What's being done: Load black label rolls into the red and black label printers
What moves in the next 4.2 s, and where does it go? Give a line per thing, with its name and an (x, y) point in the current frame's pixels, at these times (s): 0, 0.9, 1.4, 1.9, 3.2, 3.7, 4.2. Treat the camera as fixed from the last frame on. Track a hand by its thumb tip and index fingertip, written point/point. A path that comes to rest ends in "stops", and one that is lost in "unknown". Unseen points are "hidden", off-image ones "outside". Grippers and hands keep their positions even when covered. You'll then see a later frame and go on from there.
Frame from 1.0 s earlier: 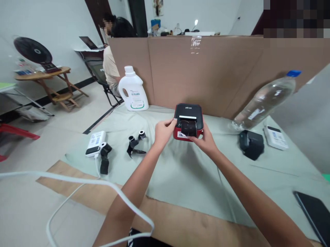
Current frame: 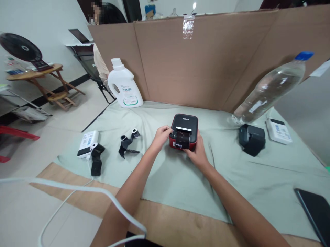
black label roll: hidden hidden (183, 137) (183, 137) (119, 148) (112, 147) (112, 147)
black label roll: (96, 158) (96, 158) (96, 158) (96, 158) (96, 158) (103, 156) (158, 133)
left hand: (173, 131)/(169, 134) (175, 131)/(169, 135) (175, 131)/(168, 134) (174, 132)/(168, 135) (166, 127)/(165, 132) (166, 127)/(166, 133) unknown
right hand: (182, 147)/(195, 128) (182, 146)/(195, 128) (181, 147)/(192, 128) (193, 125)/(188, 122) (107, 141)/(106, 138) (92, 149)/(90, 145) (160, 127)/(165, 120)

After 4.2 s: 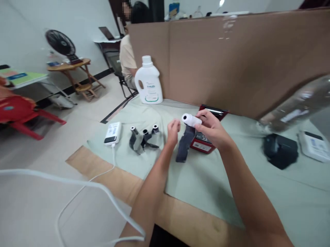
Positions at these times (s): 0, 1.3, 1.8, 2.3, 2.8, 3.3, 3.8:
red label printer with black lid: (205, 137) (205, 137) (205, 137) (209, 134) stops
black label roll: (188, 132) (207, 126) (203, 131) (206, 135) hidden hidden hidden
right hand: (193, 126)/(195, 119) (218, 121)/(211, 119) (211, 126)/(205, 123) (215, 124)/(214, 128) (221, 129)/(222, 128) (217, 134)/(219, 126) (217, 134)/(219, 124)

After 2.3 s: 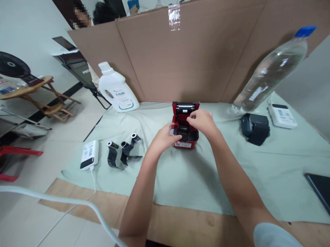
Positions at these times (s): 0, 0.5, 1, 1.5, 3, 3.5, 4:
red label printer with black lid: (185, 130) (185, 129) (184, 129) (184, 130) (122, 114) (125, 114) (125, 114)
left hand: (181, 137)/(177, 126) (182, 140)/(178, 137) (172, 127)/(168, 135) (173, 129)/(168, 132) (116, 112)/(118, 113) (119, 111)/(120, 107) (201, 184)/(204, 164)
right hand: (190, 119)/(190, 123) (195, 122)/(196, 122) (193, 129)/(194, 119) (192, 129)/(194, 117) (123, 126)/(130, 108) (168, 118)/(171, 105) (240, 125)/(258, 112)

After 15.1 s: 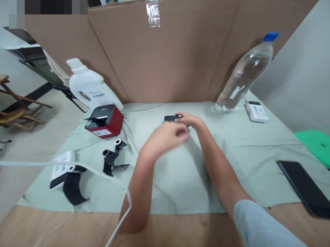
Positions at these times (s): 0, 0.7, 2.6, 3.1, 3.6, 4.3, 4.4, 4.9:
red label printer with black lid: (105, 121) (105, 121) (115, 114) (189, 121) (183, 126) (183, 124) (184, 126) (183, 123)
small black label printer: (172, 119) (171, 130) (242, 126) stops
black label roll: hidden hidden hidden hidden hidden (183, 129) (182, 126) (150, 124)
right hand: (175, 121)/(174, 115) (166, 125)/(173, 113) (115, 127)/(122, 105) (186, 135)/(196, 115) (182, 141)/(192, 119) (184, 140)/(191, 120) stops

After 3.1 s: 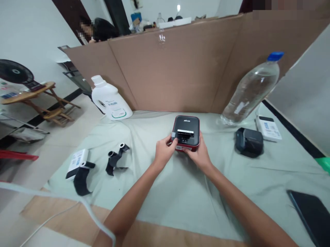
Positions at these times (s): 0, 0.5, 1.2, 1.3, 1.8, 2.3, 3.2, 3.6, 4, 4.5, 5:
red label printer with black lid: (186, 133) (181, 138) (181, 135) (182, 138) (181, 135) (182, 135) (182, 134) (181, 130) (179, 127) stops
black label roll: hidden hidden (180, 141) (180, 137) (148, 134) (118, 130) stops
black label roll: (83, 176) (83, 176) (83, 176) (83, 176) (83, 176) (83, 175) (83, 173) (81, 169) (161, 145) (182, 143) (183, 143)
left hand: (176, 139)/(178, 141) (169, 140)/(167, 145) (174, 130)/(178, 130) (178, 134)/(182, 133) (146, 126)/(146, 122) (120, 130)/(119, 125) (84, 156)/(81, 156) (86, 162)/(84, 155) (167, 153)/(162, 146) (175, 147)/(170, 138) (180, 150)/(175, 140)
right hand: (182, 147)/(194, 128) (178, 152)/(191, 132) stops

